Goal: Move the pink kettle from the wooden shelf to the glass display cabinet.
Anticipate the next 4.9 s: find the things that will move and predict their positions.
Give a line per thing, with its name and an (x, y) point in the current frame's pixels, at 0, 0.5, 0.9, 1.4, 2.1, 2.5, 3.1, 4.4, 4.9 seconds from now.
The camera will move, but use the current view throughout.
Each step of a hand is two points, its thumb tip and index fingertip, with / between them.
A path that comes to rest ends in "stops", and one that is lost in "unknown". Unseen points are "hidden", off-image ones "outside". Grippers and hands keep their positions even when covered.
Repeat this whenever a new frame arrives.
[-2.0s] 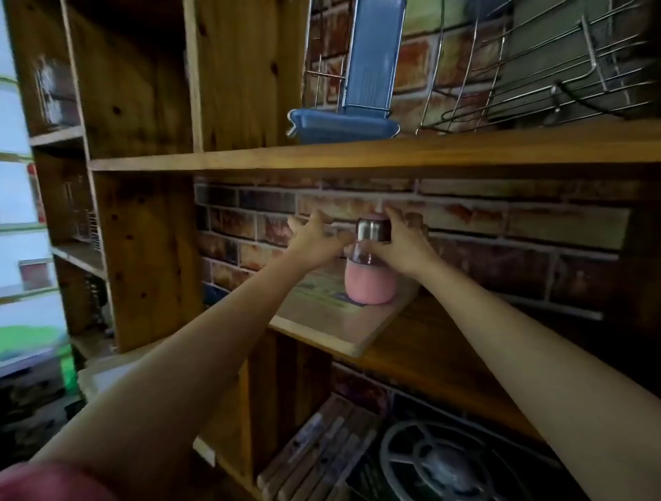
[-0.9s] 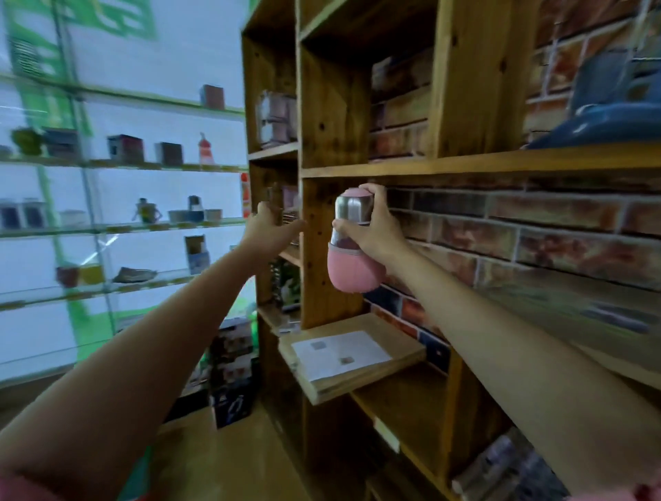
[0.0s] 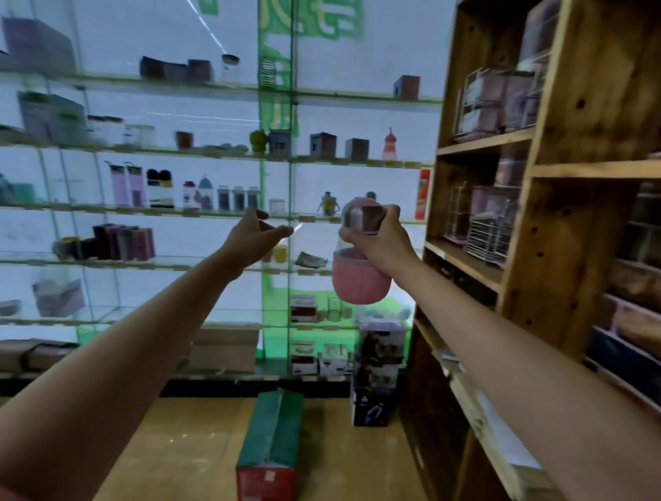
pink kettle with steel lid: (362, 252) (278, 233) (219, 225) (153, 218) (160, 211) (143, 206) (150, 202) (210, 196) (219, 201)
left hand: (293, 227)/(270, 218) (250, 230)/(242, 214) (230, 227)/(218, 208) (165, 214)/(161, 209) (175, 207)/(168, 204) (156, 202)/(151, 199) (153, 199)/(151, 195) (194, 193)/(198, 188) (192, 196)/(204, 194)
right hand: (340, 227)/(371, 213) (260, 209)/(284, 202) (196, 201)/(222, 193) (187, 201)/(202, 200) (199, 200)/(197, 195) (180, 202)/(178, 194) (172, 197)/(174, 191) (206, 191)/(211, 185) (209, 196)/(215, 190)

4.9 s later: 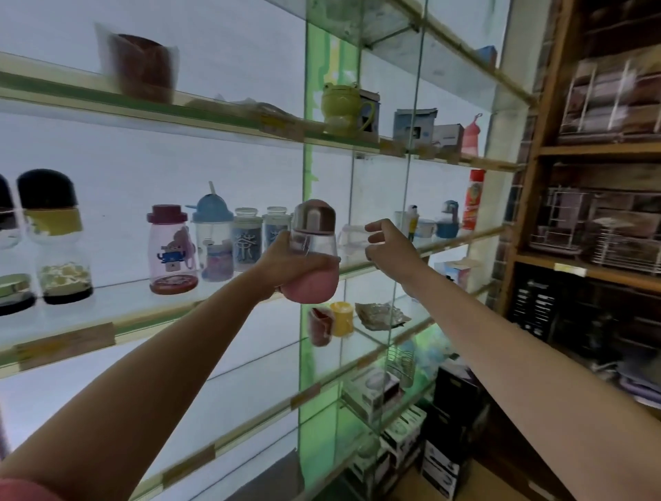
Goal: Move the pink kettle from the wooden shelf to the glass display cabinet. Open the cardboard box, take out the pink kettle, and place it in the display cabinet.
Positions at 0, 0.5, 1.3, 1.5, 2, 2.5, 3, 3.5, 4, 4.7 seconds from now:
pink kettle with steel lid: (311, 253) (400, 287) (400, 382) (380, 412) (334, 402) (329, 393) (323, 391) (323, 391) hidden hidden
left hand: (342, 261)/(322, 243) (427, 292)/(401, 273) (368, 395)/(370, 379) (349, 423)/(352, 406) (332, 433)/(322, 415) (329, 434)/(323, 420) (359, 430)/(358, 423) outside outside outside
right hand: (367, 249)/(363, 230) (412, 266)/(424, 262) (395, 368)/(407, 353) (372, 403)/(383, 386) (327, 412)/(339, 397) (319, 406)/(332, 393) (360, 417)/(364, 412) outside/(441, 500) outside outside

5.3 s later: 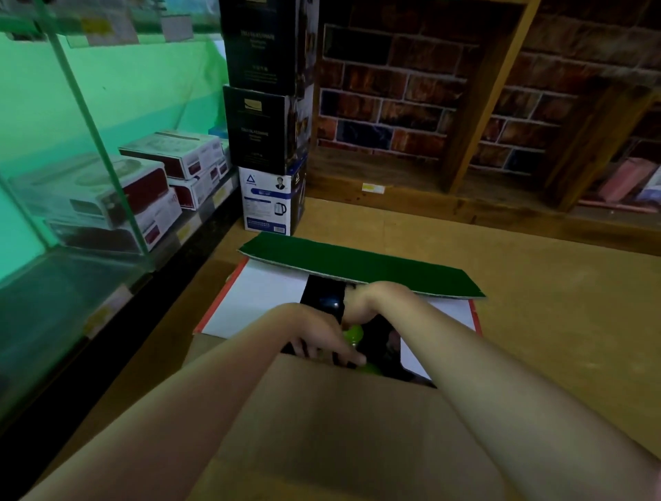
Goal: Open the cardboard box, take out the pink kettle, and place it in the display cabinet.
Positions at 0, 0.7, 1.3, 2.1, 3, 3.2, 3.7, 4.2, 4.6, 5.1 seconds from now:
green cardboard box: (341, 362) (333, 334) (309, 333) (306, 345) (328, 345) (328, 345) (336, 355) stops
pink kettle with steel lid: hidden hidden hidden hidden (423, 320) (423, 320) (419, 318) (411, 306) (355, 252) (105, 46)
left hand: (365, 364)/(344, 365) (361, 314)/(330, 290) (268, 284)/(245, 244) (342, 304)/(335, 265) (405, 332)/(393, 300) (406, 339)/(394, 306) (413, 342)/(398, 312) (399, 327)/(382, 299) (375, 277)/(326, 227) (156, 62)/(94, 9)
right hand: (343, 321)/(349, 296) (342, 278)/(354, 250) (282, 284)/(270, 236) (379, 292)/(390, 261) (460, 323)/(463, 275) (437, 307)/(434, 269) (411, 312)/(419, 296) (400, 299)/(411, 277) (334, 242)/(346, 212) outside

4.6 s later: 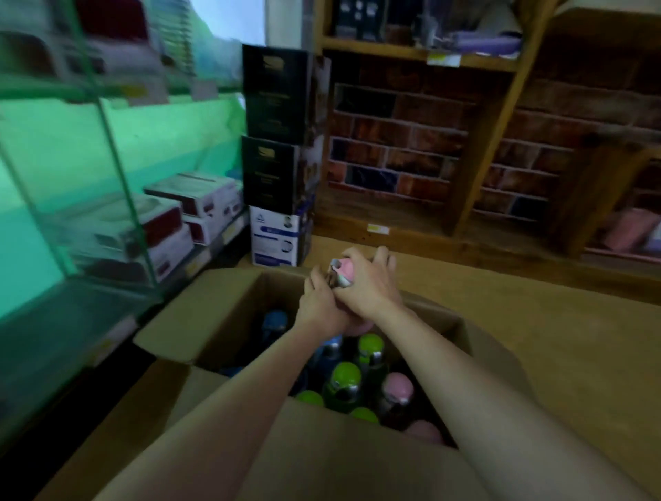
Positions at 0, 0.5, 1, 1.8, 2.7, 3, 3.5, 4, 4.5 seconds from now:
pink kettle with steel lid: (349, 292) (141, 120) outside outside stops
pink kettle with steel lid: (395, 399) (395, 399) (395, 399) (395, 399) (395, 399) (395, 399) (395, 399) (395, 398) (371, 341)
left hand: (368, 318)/(323, 267) (178, 126)/(133, 86) outside outside (352, 283)/(332, 267) (378, 337)/(362, 314) (379, 381)/(376, 348) (386, 377)/(379, 346) (379, 351)/(358, 313)
right hand: (329, 282)/(343, 254) (110, 80)/(172, 46) outside outside (351, 291)/(368, 259) (374, 338)/(386, 312) (386, 390)/(382, 355) (384, 382)/(378, 367) (360, 328)/(358, 296)

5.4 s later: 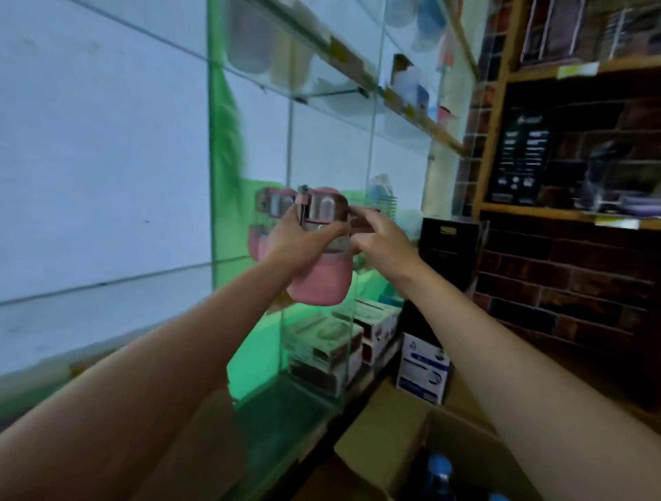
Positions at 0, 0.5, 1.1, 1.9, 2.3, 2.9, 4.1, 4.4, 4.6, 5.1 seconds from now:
pink kettle with steel lid: (321, 248) (222, 230) (229, 228) stops
pink kettle with steel lid: outside outside outside outside outside outside outside (496, 412) (428, 339) (276, 232)
left hand: (350, 226)/(323, 217) (248, 214)/(219, 204) (264, 193)/(215, 170) (449, 320)/(426, 298) (527, 444)/(503, 418) outside outside/(558, 472) (521, 421)/(491, 376) (452, 343)/(431, 314) (282, 208)/(272, 212)
right hand: (340, 238)/(334, 214) (246, 263)/(246, 216) (261, 257)/(258, 220) (447, 344)/(459, 310) (522, 449)/(526, 424) outside (557, 492)/(556, 455) (483, 393)/(493, 363) (416, 319)/(436, 286) (260, 190)/(278, 175)

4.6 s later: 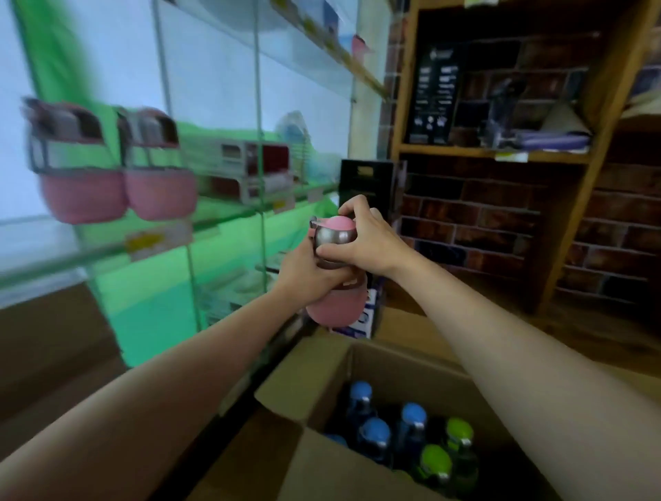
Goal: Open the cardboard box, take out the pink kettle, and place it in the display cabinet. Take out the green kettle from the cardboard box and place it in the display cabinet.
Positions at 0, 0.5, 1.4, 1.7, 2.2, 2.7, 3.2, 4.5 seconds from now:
pink kettle with steel lid: (336, 273) (150, 168) (87, 195) (71, 182) stops
green kettle with steel lid: (461, 451) (461, 451) (461, 451) (461, 451) (461, 451) (461, 451) (463, 445) (427, 390)
left hand: (355, 272)/(336, 246) (128, 123)/(119, 132) (81, 111)/(7, 38) (221, 164)/(197, 118) (386, 305)/(370, 271) (443, 399)/(420, 369) (456, 451)/(436, 406) (434, 390)/(413, 354)
right hand: (315, 250)/(338, 216) (87, 95)/(119, 80) (54, 95)/(97, 93) (196, 135)/(221, 127) (365, 285)/(376, 267) (436, 389)/(443, 371) (457, 439)/(460, 411) (409, 370)/(421, 351)

